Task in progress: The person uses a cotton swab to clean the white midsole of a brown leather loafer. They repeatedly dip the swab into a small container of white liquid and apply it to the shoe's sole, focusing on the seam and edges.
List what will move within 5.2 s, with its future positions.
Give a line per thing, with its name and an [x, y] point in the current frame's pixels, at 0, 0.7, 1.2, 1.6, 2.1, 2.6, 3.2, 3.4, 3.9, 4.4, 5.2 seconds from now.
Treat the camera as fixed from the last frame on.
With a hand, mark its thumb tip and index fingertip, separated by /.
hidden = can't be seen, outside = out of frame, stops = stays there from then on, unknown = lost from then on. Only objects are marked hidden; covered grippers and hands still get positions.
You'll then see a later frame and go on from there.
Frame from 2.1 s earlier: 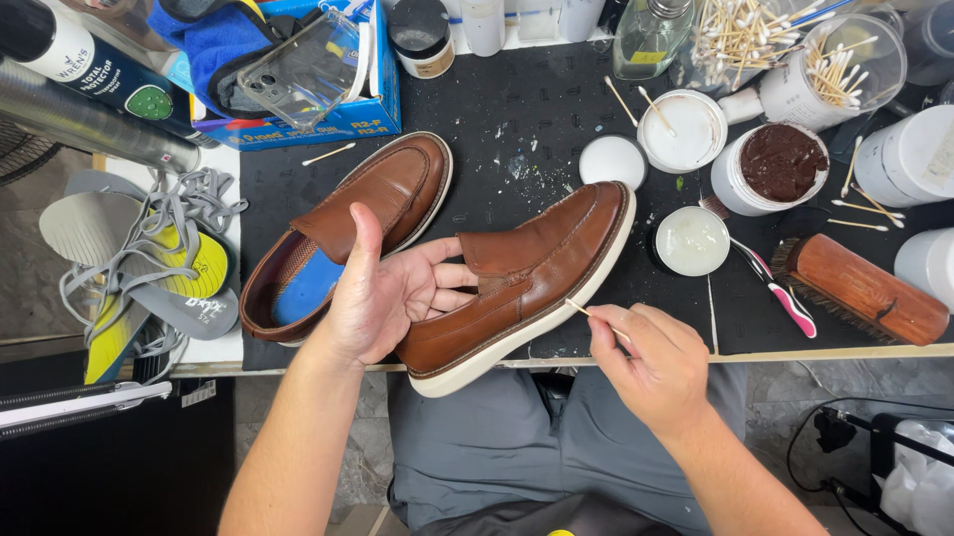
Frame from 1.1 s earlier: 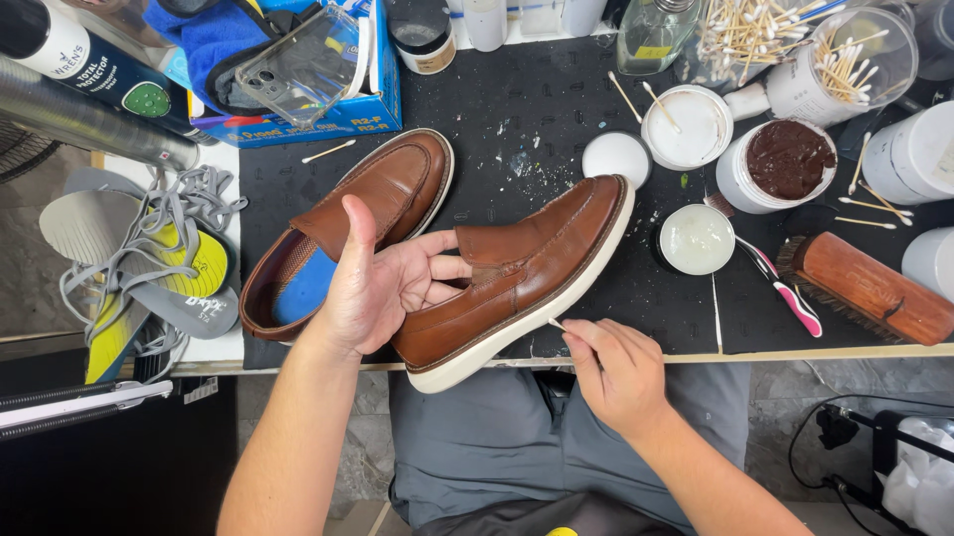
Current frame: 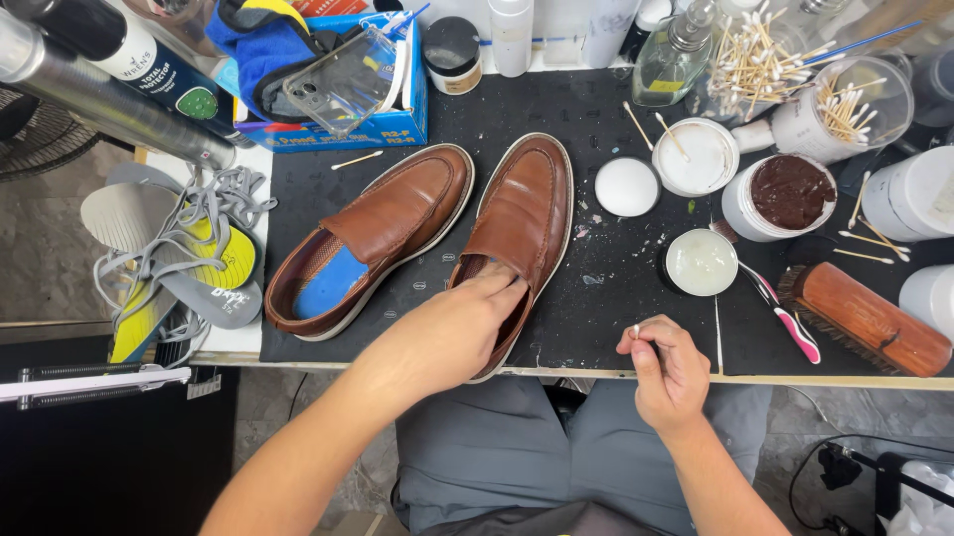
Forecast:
brown leather loafer: [514, 238] [398, 16] outside outside outside outside hidden hidden hidden hidden hidden
brown leather loafer: [373, 240] [373, 240] [373, 240] [373, 240] [373, 240] [359, 249] [401, 249] [425, 249] [520, 258] [518, 265] [491, 268]
wooden cotton swab: [638, 332] [638, 322] [632, 325] [628, 331] [618, 332] [615, 346] [607, 343] [604, 344] [820, 287] hidden hidden
left hand: [486, 322]/[518, 280] outside outside unknown
right hand: [637, 338]/[637, 331] [641, 328]/[638, 321] [631, 333]/[630, 327] [633, 334]/[629, 329] [615, 335]/[622, 334] [613, 345]/[620, 343] [604, 345]/[607, 338] [604, 343]/[607, 336] [824, 307]/[829, 297] [914, 221]/[948, 192] [676, 330]/[691, 318]

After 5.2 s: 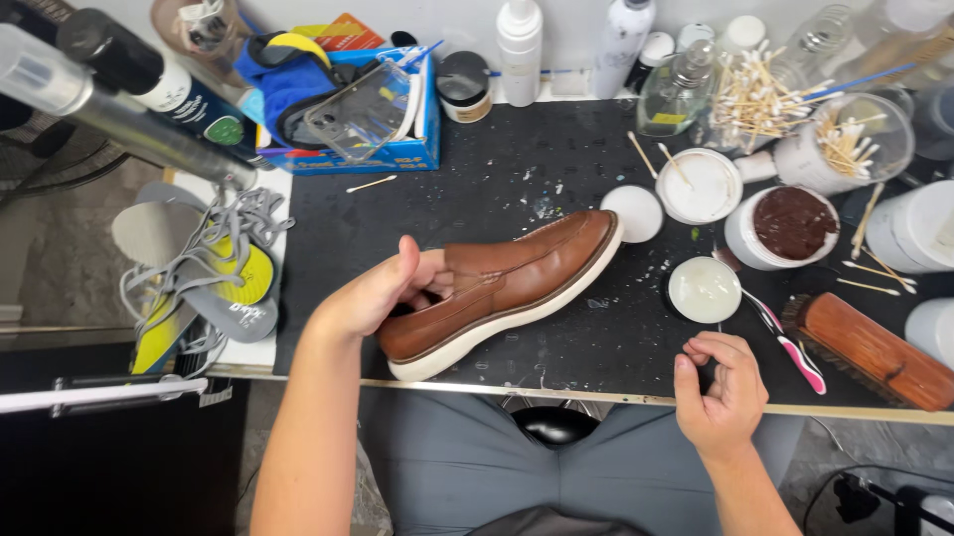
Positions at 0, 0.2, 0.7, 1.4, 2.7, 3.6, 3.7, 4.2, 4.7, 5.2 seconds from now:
brown leather loafer: [504, 292] [502, 279] [491, 279] [487, 292] [494, 296] [514, 288] [514, 287] [516, 290] [516, 289] [524, 284]
wooden cotton swab: hidden hidden hidden hidden [738, 53] [587, 297] [595, 284] [593, 260] [533, 308] [542, 302]
left hand: [409, 245]/[483, 264] [389, 221]/[475, 252] [442, 270]/[441, 285] [412, 293]/[463, 271] [420, 317]/[463, 277] [415, 303]/[451, 286] stops
right hand: [683, 354]/[698, 344] [680, 353]/[694, 343] [763, 306]/[774, 301] [861, 181]/[865, 153] [754, 66]/[756, 67] [589, 302]/[591, 292] [592, 286]/[600, 281] [597, 266]/[594, 265] [539, 314]/[539, 308] [548, 310]/[547, 304]

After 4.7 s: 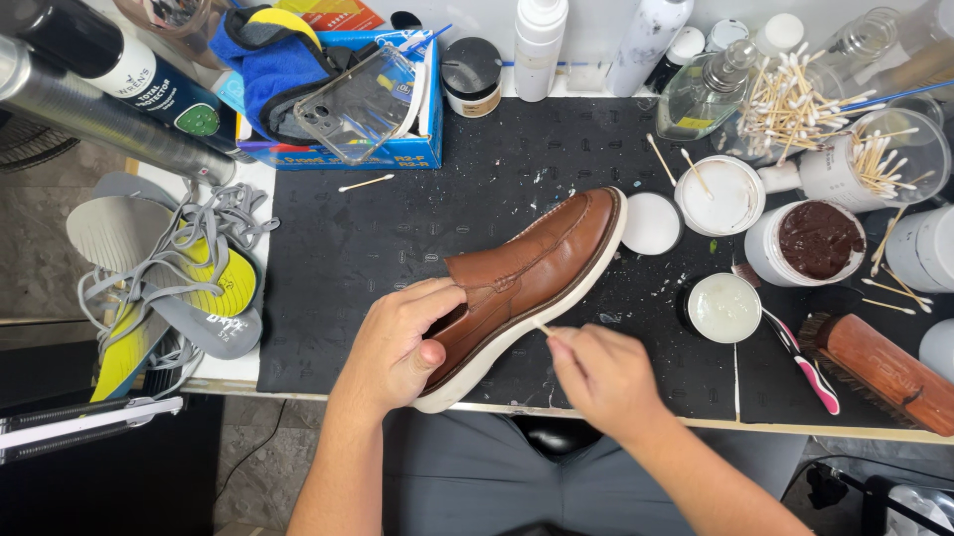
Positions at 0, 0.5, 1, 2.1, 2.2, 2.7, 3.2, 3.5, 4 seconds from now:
brown leather loafer: [517, 296] [515, 293] [507, 292] [485, 285] [481, 284] [500, 273] [505, 265] [495, 256] [494, 253]
wooden cotton swab: [549, 332] [559, 326] [526, 364] [470, 410] [495, 389] [817, 110] [779, 66] [591, 358] [568, 364]
left hand: [433, 351]/[460, 311] [436, 349]/[458, 312] [424, 342]/[454, 305] [398, 335]/[443, 295] [403, 340]/[442, 299] [456, 378]/[471, 290] [478, 374]/[484, 276] [480, 365]/[470, 268] [485, 365]/[469, 266]
right hand: [555, 339]/[555, 333] [566, 335]/[565, 330] [520, 361]/[518, 354] [468, 410]/[468, 403] [495, 390]/[491, 384] [822, 134]/[819, 124] [784, 88]/[791, 86] [603, 361]/[602, 358] [572, 359]/[573, 356]

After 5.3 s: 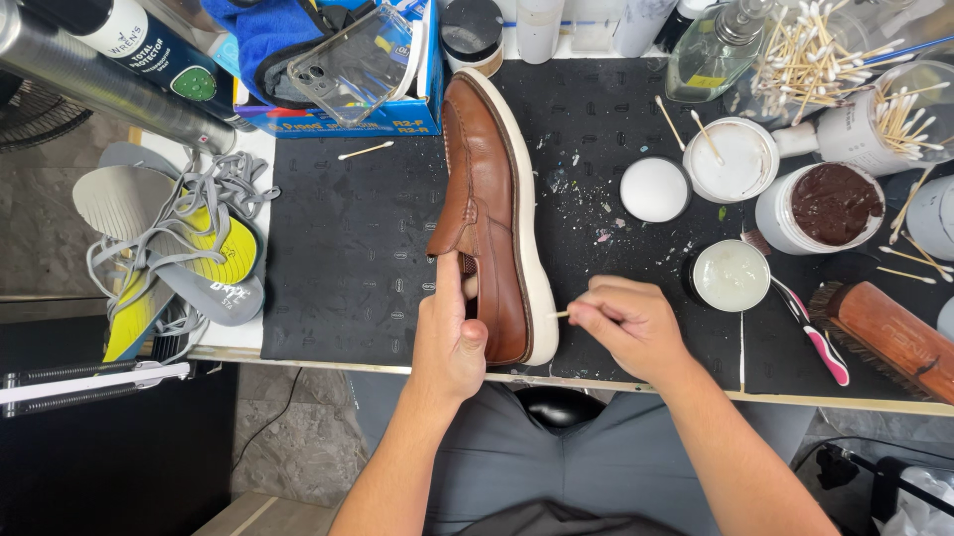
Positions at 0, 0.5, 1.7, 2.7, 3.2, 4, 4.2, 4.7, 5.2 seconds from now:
brown leather loafer: [490, 219] [500, 224] [491, 220] [489, 223] [491, 221] [532, 220] [550, 217] [551, 239] [528, 265]
wooden cotton swab: [572, 313] [860, 13] [569, 326] [566, 329] [570, 326] [727, 334] [832, 259] outside [834, 157]
left hand: [465, 330]/[454, 223] [481, 328]/[466, 228] [477, 318]/[471, 230] [472, 321]/[472, 242] [475, 318]/[481, 251] [592, 347]/[541, 268] [603, 361]/[562, 286] [583, 408]/[539, 323] [536, 463]/[551, 378]
right hand: [572, 311]/[573, 317] [842, 16]/[847, 27] [573, 324]/[579, 326] [571, 327]/[577, 324] [577, 325]/[582, 325] [725, 337]/[730, 326] [814, 255]/[819, 247] [815, 28]/[805, 9] [804, 149]/[801, 138]

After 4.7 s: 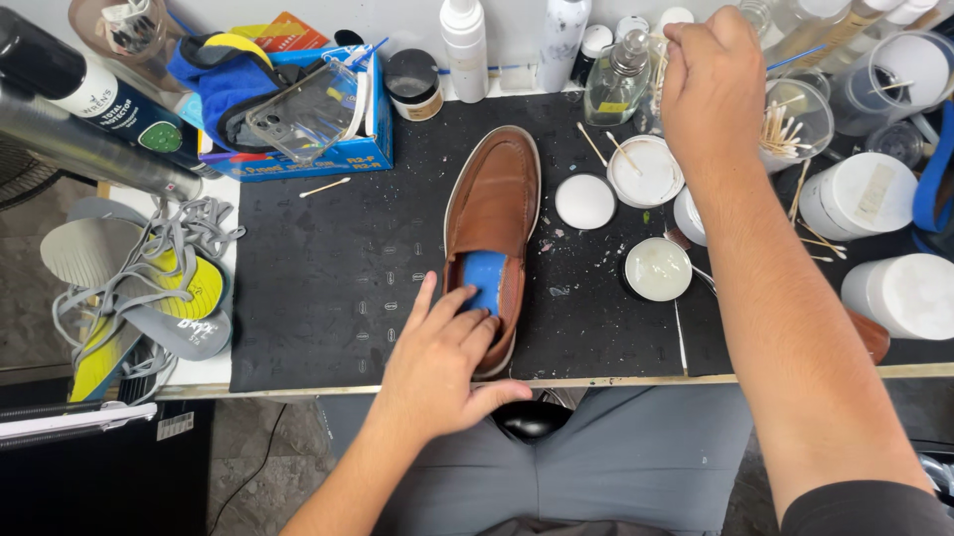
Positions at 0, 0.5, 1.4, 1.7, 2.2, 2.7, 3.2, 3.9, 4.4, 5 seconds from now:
brown leather loafer: [489, 243] [475, 271] [505, 260] [510, 261] [513, 260] [514, 265] [444, 297] [441, 306] [434, 306] [430, 304]
wooden cotton swab: [666, 33] [708, 154] [623, 334] [620, 341] [618, 327] [613, 342] [595, 337] [575, 325] [634, 202] [673, 35]
left hand: [530, 391]/[488, 321] [496, 453]/[504, 373] [535, 422]/[525, 319] [526, 425]/[521, 320] [524, 417]/[520, 320] [549, 439]/[539, 304] [574, 301]/[505, 238] [420, 213]/[485, 209] [422, 220]/[478, 201] [424, 243]/[476, 206]
right hand: [685, 57]/[674, 43] [684, 150]/[681, 142] [633, 341]/[631, 331] [624, 342]/[622, 332] [626, 333]/[624, 323] [622, 345]/[617, 339] [603, 343]/[598, 339] [581, 338]/[581, 327] [635, 206]/[638, 210] [674, 44]/[678, 47]

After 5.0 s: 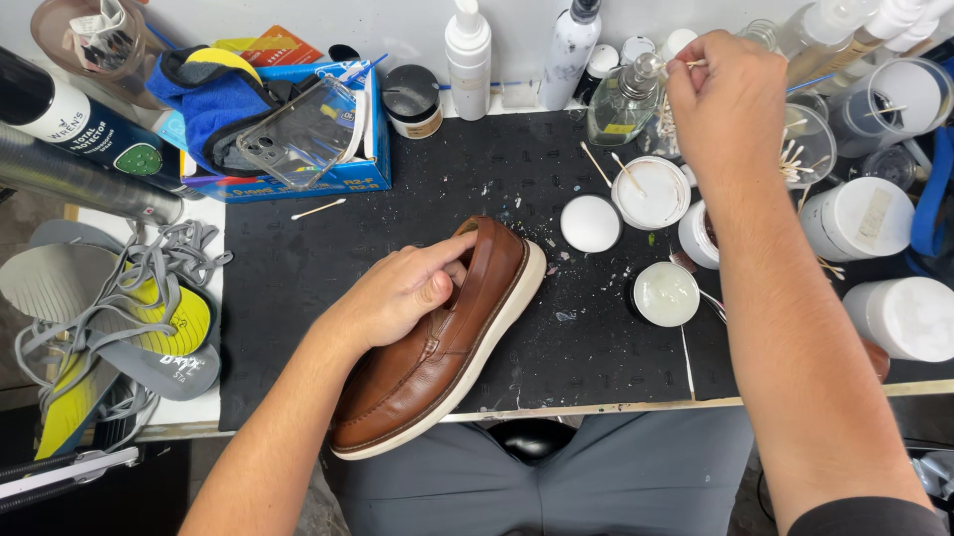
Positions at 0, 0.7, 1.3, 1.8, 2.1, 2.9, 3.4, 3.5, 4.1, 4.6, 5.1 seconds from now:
wooden cotton swab: [683, 64] [608, 227] [522, 322] [512, 323] [516, 324] [548, 271] [542, 285] [543, 280] [509, 321] stops
left hand: [443, 282]/[487, 234] [448, 274]/[487, 229] [459, 278]/[488, 229] [457, 275]/[491, 228] [457, 275]/[489, 232] [465, 285]/[481, 243] stops
right hand: [684, 72]/[688, 75] [612, 231]/[614, 239] [532, 327]/[529, 321] [527, 325]/[526, 315] [531, 326]/[530, 316] [560, 287]/[554, 278] [553, 297]/[545, 290] [551, 297]/[543, 291] [523, 337]/[514, 332] stops

